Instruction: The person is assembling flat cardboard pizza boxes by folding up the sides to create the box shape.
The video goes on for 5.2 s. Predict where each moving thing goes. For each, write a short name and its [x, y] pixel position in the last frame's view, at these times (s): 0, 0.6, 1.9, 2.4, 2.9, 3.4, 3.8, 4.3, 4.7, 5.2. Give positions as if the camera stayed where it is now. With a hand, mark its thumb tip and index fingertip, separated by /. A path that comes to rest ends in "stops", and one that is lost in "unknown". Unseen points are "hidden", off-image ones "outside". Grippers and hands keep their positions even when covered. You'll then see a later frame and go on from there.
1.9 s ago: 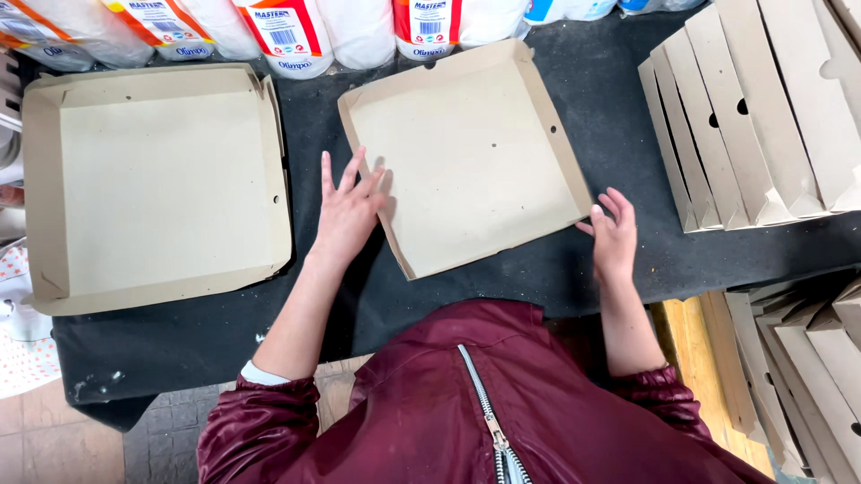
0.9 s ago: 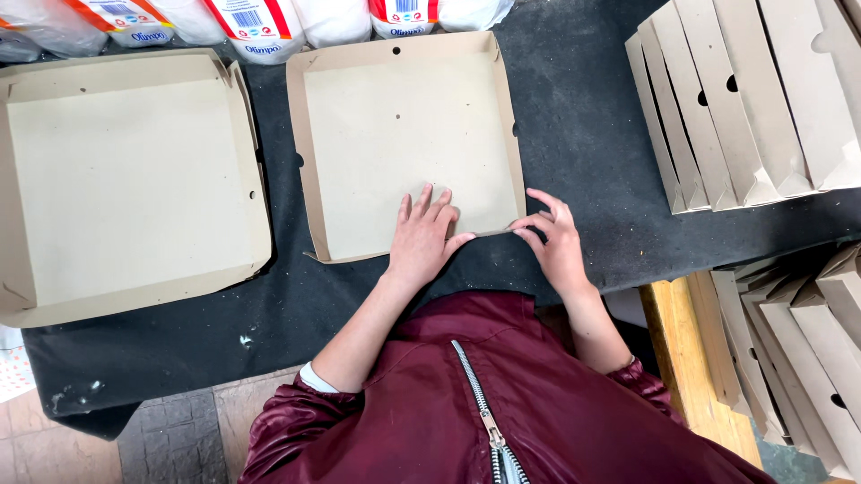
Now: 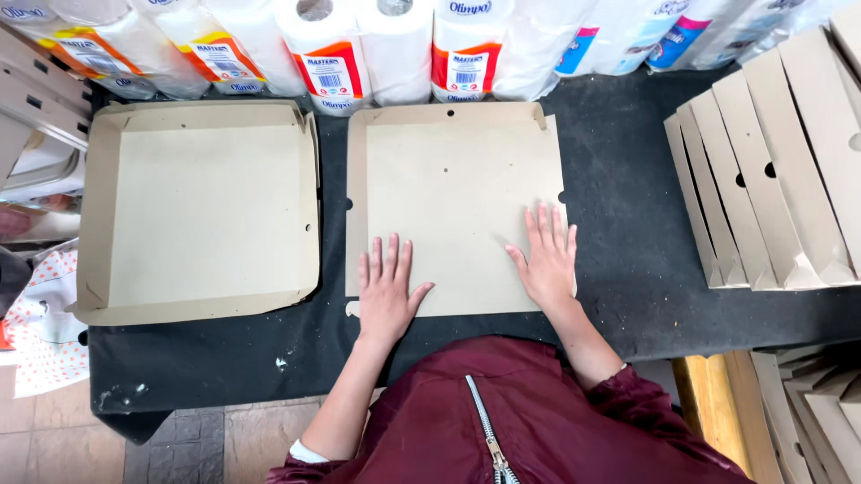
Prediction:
brown cardboard pizza box tray: [457, 210] [471, 213] [184, 213] [199, 213] stops
brown cardboard pizza box tray: hidden hidden hidden hidden hidden [731, 162] [462, 215] [456, 201] [460, 200] [478, 213]
left hand: [437, 284]/[414, 242] [410, 336]/[418, 360] [177, 296]/[174, 301] [148, 337]/[158, 347] [231, 278]/[244, 276] [325, 322]/[307, 291] [463, 323]/[482, 311] [474, 314]/[493, 289] [476, 315]/[493, 287] [383, 265]/[394, 248]
right hand: [506, 245]/[526, 211] [569, 243]/[578, 232] [543, 287]/[539, 270] [747, 271]/[765, 251] unknown

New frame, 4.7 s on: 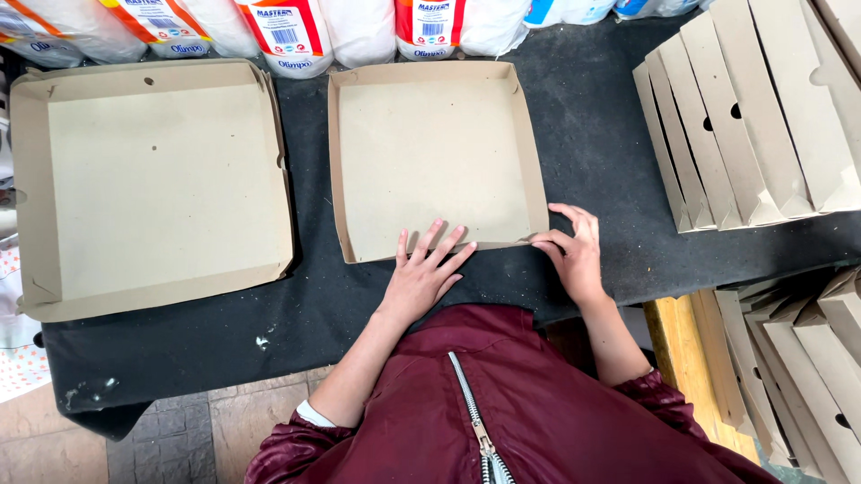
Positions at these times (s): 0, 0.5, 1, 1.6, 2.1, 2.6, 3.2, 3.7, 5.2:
brown cardboard pizza box tray: [437, 159] [456, 171] [424, 174] [419, 168] [438, 172] [454, 176] [428, 162] [436, 159] [429, 155]
left hand: [461, 274]/[476, 245] [362, 231]/[372, 213] [475, 272]/[467, 251] [484, 254]/[468, 252] [408, 219]/[418, 215] [413, 270]/[417, 256] [488, 252]/[469, 240] [474, 244]/[460, 239] [478, 251]/[469, 236]
right hand: [533, 241]/[533, 241] [586, 215]/[586, 205] [528, 226]/[532, 198] [521, 249]/[519, 248] [569, 233]/[569, 228] [548, 214]/[581, 184] [529, 251]/[531, 242] [554, 242]/[555, 239] [551, 237]/[544, 238]

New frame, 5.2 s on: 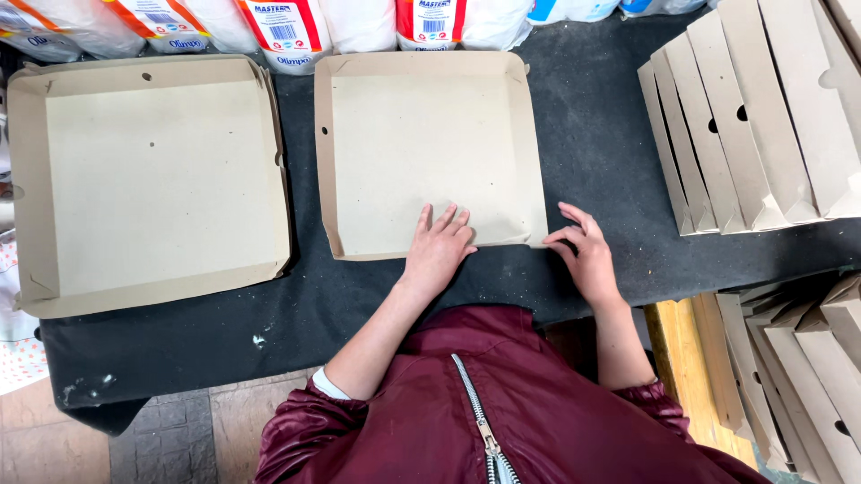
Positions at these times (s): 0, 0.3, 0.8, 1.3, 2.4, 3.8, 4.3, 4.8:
brown cardboard pizza box tray: [429, 155] [440, 171] [439, 186] [438, 188] [442, 147] [154, 184] stops
left hand: [478, 252]/[469, 237] [506, 287]/[497, 247] [412, 259]/[386, 213] [409, 137]/[374, 98] [408, 312]/[413, 312] [101, 295]/[127, 320] [158, 242]/[185, 257] [195, 250]/[212, 255]
right hand: [552, 240]/[545, 240] [484, 230]/[484, 199] [491, 232]/[517, 187] [452, 146]/[475, 98] [549, 166]/[553, 152] unknown

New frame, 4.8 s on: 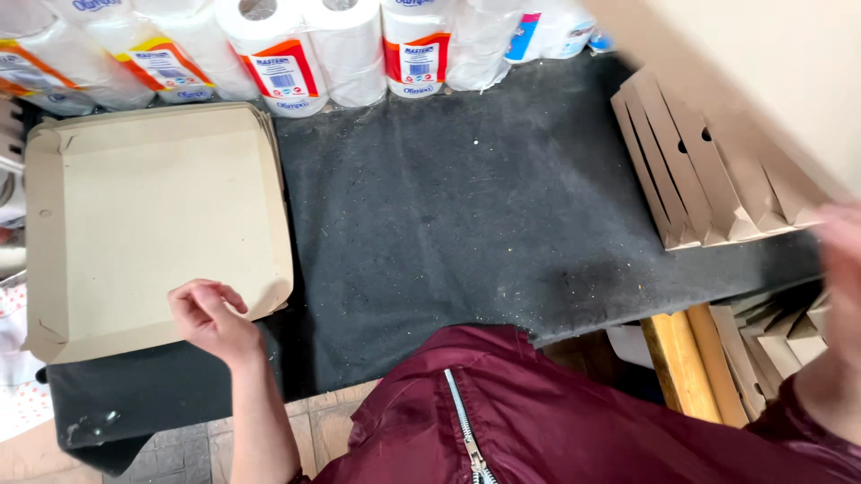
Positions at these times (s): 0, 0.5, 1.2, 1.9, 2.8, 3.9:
brown cardboard pizza box tray: [753, 81] [449, 254] [433, 214] [429, 178] [447, 183] [409, 199]
left hand: [197, 290]/[213, 294] [322, 249]/[275, 212] [471, 295]/[480, 294] [490, 262]/[504, 253] [393, 235]/[406, 215] [488, 268]/[473, 266]
right hand: [798, 299]/[766, 294] [544, 334]/[545, 344] [498, 233]/[527, 186] [524, 256]/[525, 249] [565, 241]/[564, 240] [519, 263]/[518, 256]

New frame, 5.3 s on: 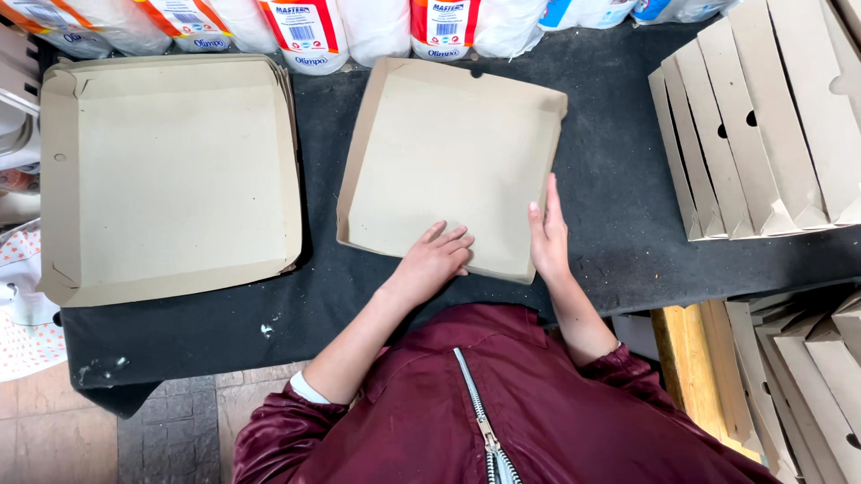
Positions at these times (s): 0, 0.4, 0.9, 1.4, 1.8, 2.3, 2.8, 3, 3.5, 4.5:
brown cardboard pizza box tray: [453, 168] [438, 157] [439, 157] [462, 168] [418, 177] [408, 170] [416, 180] [419, 176] [424, 169] [423, 182]
left hand: [465, 277]/[462, 259] [487, 251]/[477, 239] [487, 253]/[477, 239] [378, 231]/[383, 211] [466, 271]/[460, 255] [481, 262]/[466, 250] [483, 292]/[482, 276] [463, 294]/[468, 259] [400, 207]/[377, 166] [423, 254]/[405, 207]
right hand: [540, 204]/[562, 174] [534, 240]/[546, 212] [535, 249]/[537, 245] [603, 211]/[613, 197] [522, 218]/[544, 182] [520, 244]/[518, 242] [542, 226]/[535, 220] [466, 228]/[471, 193] [477, 193]/[503, 147] [496, 160]/[536, 134]

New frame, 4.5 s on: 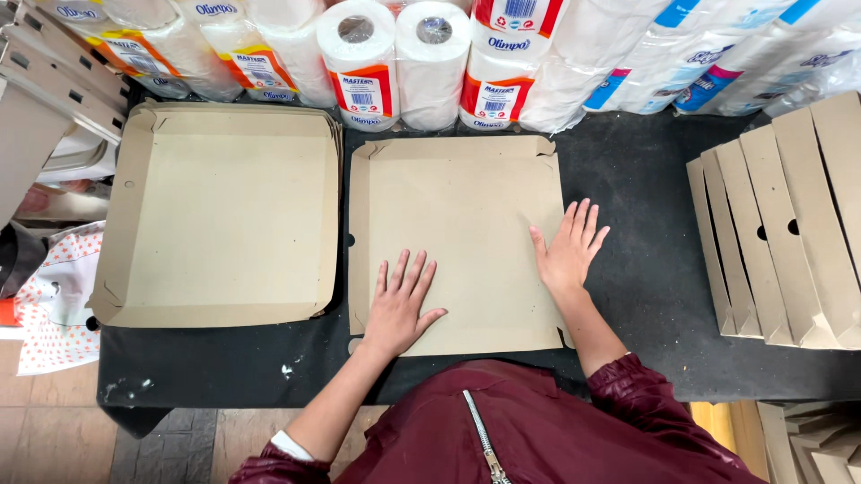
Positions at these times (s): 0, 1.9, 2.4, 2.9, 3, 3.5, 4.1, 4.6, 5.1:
brown cardboard pizza box tray: [457, 245] [208, 237] stops
brown cardboard pizza box tray: hidden hidden hidden [784, 239] [700, 245] [480, 230] [479, 235] [484, 209] [486, 209]
left hand: [448, 311]/[435, 262] [153, 343]/[147, 352] [207, 324]/[204, 309] [337, 277]/[305, 259] [389, 273]/[337, 237] [416, 280]/[409, 290] [503, 333]/[504, 329] [521, 300]/[536, 292] [521, 304]/[535, 295]

